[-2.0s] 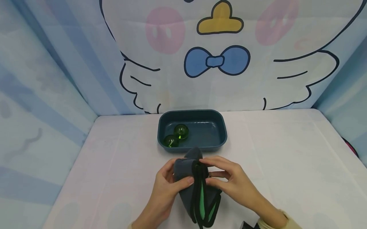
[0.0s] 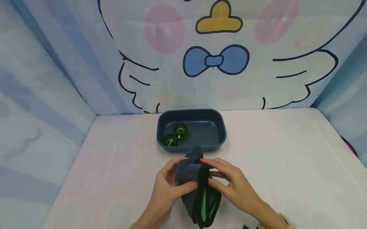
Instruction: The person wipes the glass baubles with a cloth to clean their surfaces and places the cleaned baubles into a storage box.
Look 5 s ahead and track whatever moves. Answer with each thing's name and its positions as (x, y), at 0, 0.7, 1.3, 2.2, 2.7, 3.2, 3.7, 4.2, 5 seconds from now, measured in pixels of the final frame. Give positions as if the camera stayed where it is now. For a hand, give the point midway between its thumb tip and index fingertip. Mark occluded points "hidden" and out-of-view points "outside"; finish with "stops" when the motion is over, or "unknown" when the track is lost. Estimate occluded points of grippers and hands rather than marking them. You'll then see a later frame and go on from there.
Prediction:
right hand: (204, 169) (204, 169) (203, 171) (202, 174) (203, 173) (202, 178) (202, 174) stops

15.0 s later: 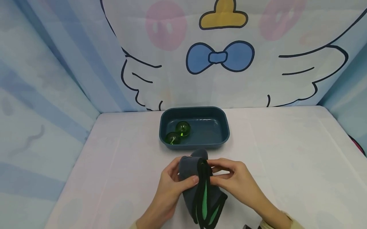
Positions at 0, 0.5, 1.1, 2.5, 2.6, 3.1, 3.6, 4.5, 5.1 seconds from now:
right hand: (206, 169) (207, 172) (207, 172) (207, 175) (208, 176) (206, 169) (204, 172) (203, 171) (204, 167)

